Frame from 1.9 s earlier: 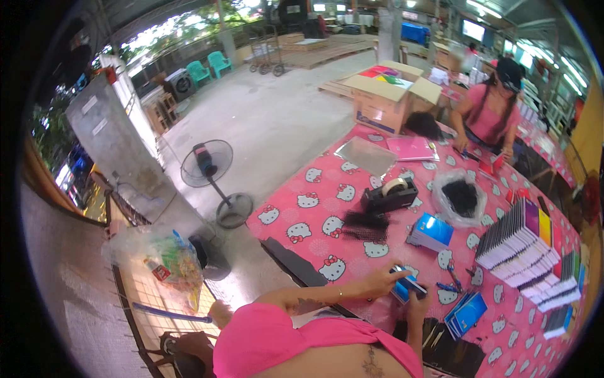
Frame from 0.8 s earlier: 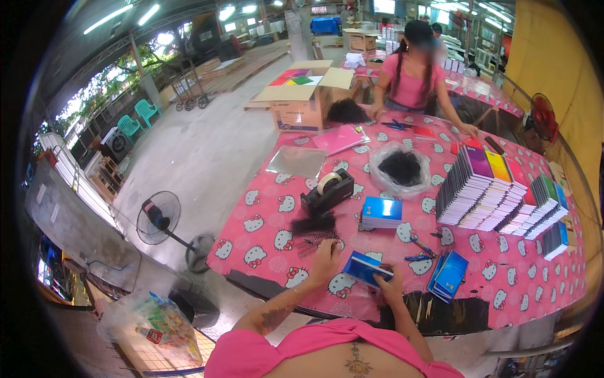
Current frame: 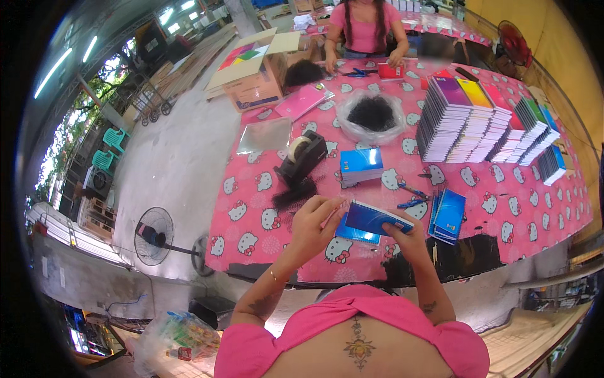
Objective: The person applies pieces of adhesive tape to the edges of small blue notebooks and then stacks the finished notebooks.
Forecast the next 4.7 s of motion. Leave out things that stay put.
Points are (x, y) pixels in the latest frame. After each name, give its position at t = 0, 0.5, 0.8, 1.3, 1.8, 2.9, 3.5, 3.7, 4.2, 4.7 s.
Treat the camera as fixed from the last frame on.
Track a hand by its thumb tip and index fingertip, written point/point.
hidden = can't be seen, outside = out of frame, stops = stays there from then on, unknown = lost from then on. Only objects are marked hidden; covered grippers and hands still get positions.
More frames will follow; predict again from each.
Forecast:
small blue notebook: (376, 220) (378, 224) (377, 227) (381, 227) (384, 228) (392, 218) (383, 215) (392, 220) (400, 233) (397, 237)
black spiral binding coil: (334, 204) (337, 205) (342, 208) (353, 207) (371, 211) (379, 199) (376, 202) (379, 207) (389, 220) (398, 233)
left hand: (341, 210)/(343, 199) (339, 208)/(337, 205) (342, 211)/(340, 202) (361, 219)/(359, 193) (370, 214)/(372, 204) (377, 249)/(369, 204) (378, 259)/(384, 215) (386, 246)/(390, 197) (388, 239)/(396, 205) (387, 238)/(396, 226)
right hand: (385, 226)/(384, 214) (386, 232)/(385, 218) (386, 235)/(384, 220) (389, 233)/(387, 218) (390, 232)/(389, 219) (392, 226)/(392, 212) (385, 233)/(383, 217) (381, 231)/(381, 217) (379, 235)/(378, 222) (374, 241)/(373, 228)

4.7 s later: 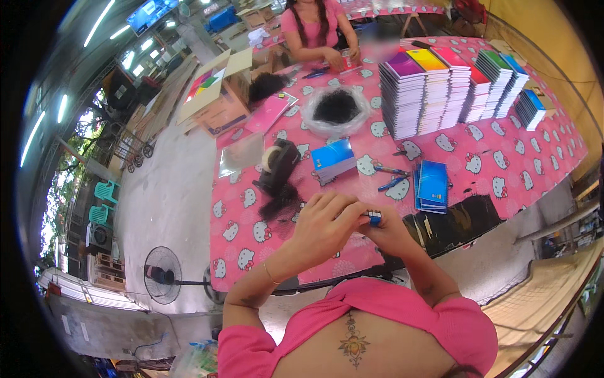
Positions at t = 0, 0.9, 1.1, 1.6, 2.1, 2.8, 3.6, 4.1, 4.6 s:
small blue notebook: (372, 217) (375, 224) (375, 223) (424, 179) (431, 184) stops
black spiral binding coil: (374, 214) (386, 228) (386, 226) (408, 177) (420, 183) hidden hidden hidden hidden
left hand: (361, 221)/(365, 206) (371, 229)/(385, 216) (370, 227)/(382, 214) (351, 212)/(349, 196) (348, 235)/(352, 221) (335, 220)/(335, 205) (301, 210)/(297, 205) (307, 206)/(307, 196) (309, 206)/(309, 199)
right hand: (352, 227)/(348, 215) (395, 225)/(398, 218) (393, 222)/(398, 216) (426, 181)/(435, 168) (369, 225)/(370, 202) (352, 221)/(352, 208) (360, 209)/(358, 200) (361, 216)/(361, 204) (355, 218)/(353, 204)

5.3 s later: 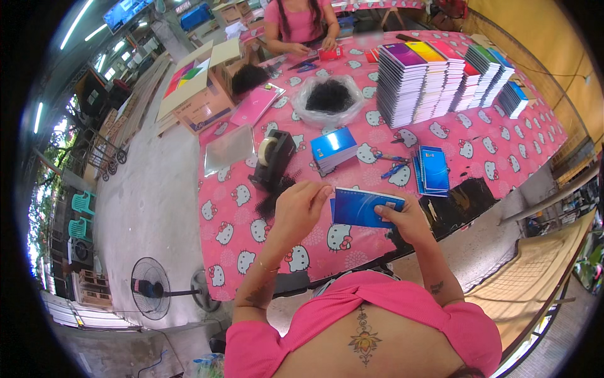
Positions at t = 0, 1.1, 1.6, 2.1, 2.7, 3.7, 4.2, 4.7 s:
small blue notebook: (367, 209) (367, 213) (373, 210) (372, 209) (371, 206) (380, 203) (378, 215) (382, 228)
black spiral binding coil: (328, 189) (340, 196) (357, 192) (360, 193) (372, 198) (381, 196) (381, 204) (386, 221)
left hand: (329, 191)/(327, 186) (339, 205)/(335, 187) (366, 212)/(341, 172) (366, 212)/(342, 170) (374, 203)/(354, 156) (375, 204)/(373, 188) (372, 211)/(375, 199) (377, 226)/(381, 213)
right hand: (377, 208)/(373, 197) (378, 214)/(374, 201) (376, 210)/(373, 198) (371, 208)/(368, 192) (365, 208)/(362, 186) (367, 207)/(386, 153) (393, 206)/(386, 198) (399, 223)/(397, 217)

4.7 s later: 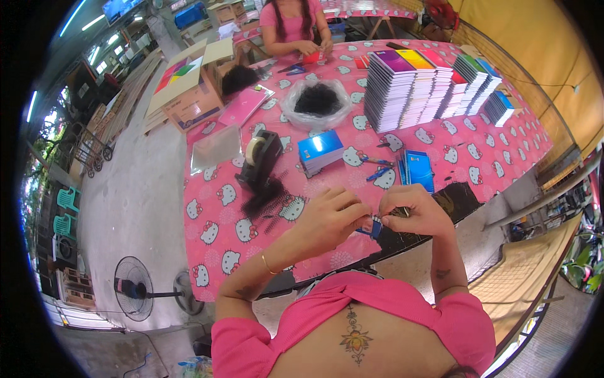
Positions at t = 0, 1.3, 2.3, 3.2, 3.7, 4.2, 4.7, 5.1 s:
small blue notebook: (370, 225) (430, 168) (419, 171) stops
small blue notebook: hidden (339, 207) (347, 210) (355, 248) (363, 244) (349, 226) (344, 218) (348, 215)
black spiral binding coil: (374, 218) (415, 167) hidden hidden hidden hidden hidden hidden
left hand: (365, 224)/(369, 210) (353, 226)/(353, 215) (345, 228)/(347, 204) (358, 267)/(361, 244) (357, 253)/(353, 240) (338, 234)/(336, 219) (330, 225)/(329, 210) (331, 223)/(330, 210)
right hand: (386, 221)/(384, 215) (439, 164)/(439, 152) (361, 317)/(335, 313) (365, 267)/(354, 244) (373, 249)/(372, 236) (357, 230)/(358, 219) (346, 220)/(346, 211) (350, 220)/(346, 210)

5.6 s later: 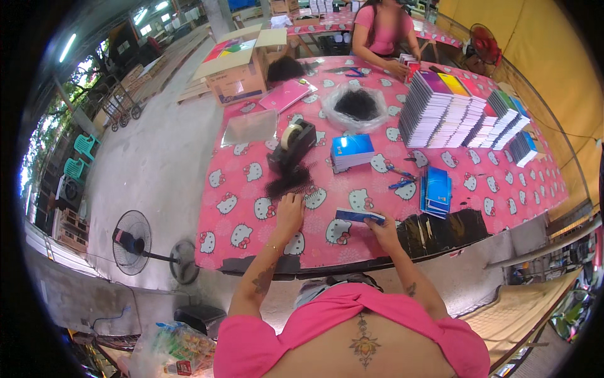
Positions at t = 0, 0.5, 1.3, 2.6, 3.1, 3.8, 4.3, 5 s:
small blue notebook: (360, 216) (366, 208) (362, 208) (364, 198) (367, 196) (365, 186) (378, 193) (386, 202)
black spiral binding coil: hidden (315, 194) (325, 190) (338, 174) (350, 176) (336, 167) (380, 189) (387, 199)
left hand: (304, 203)/(301, 198) (326, 199)/(324, 188) (327, 191)/(324, 189) (344, 189)/(339, 166) (361, 184)/(343, 140) (372, 230)/(372, 187) (382, 215)/(378, 169) (377, 203)/(383, 190)
right hand: (365, 220)/(365, 214) (374, 212)/(374, 201) (371, 212)/(370, 199) (371, 203)/(370, 189) (369, 201)/(368, 187) (370, 198)/(366, 186) (367, 203)/(363, 189) (371, 208)/(366, 196)

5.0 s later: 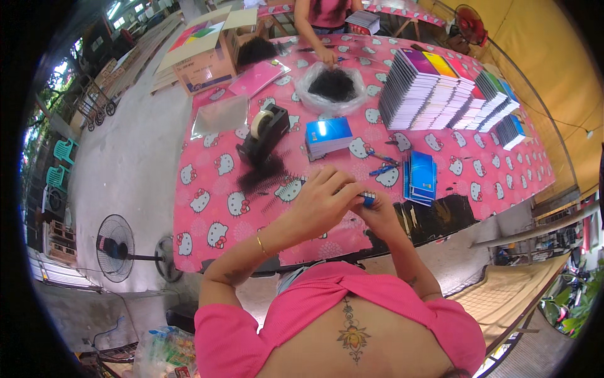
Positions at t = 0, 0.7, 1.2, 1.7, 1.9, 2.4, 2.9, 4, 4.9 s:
small blue notebook: (366, 199) (370, 216) (369, 185) (424, 173) stops
bunch of small blue notebooks: (328, 131) (328, 131) (328, 131) (328, 131) (328, 131) (323, 130) (322, 132) (358, 174) (338, 166)
black spiral binding coil: (367, 195) (372, 209) (348, 174) hidden hidden hidden hidden hidden hidden
left hand: (356, 201)/(361, 187) (364, 216)/(365, 205) (370, 211)/(376, 193) (320, 150)/(315, 143) (311, 138)/(307, 137) (302, 133)/(302, 133) (301, 133)/(299, 133) (338, 184)/(351, 155) (320, 178)/(316, 166)
right hand: (349, 205)/(344, 191) (379, 207)/(384, 203) (378, 199)/(384, 177) (401, 170)/(415, 152) (358, 161)/(369, 144) (328, 151)/(339, 137) (327, 156)/(342, 141) (354, 197)/(365, 158) (347, 175)/(352, 157)

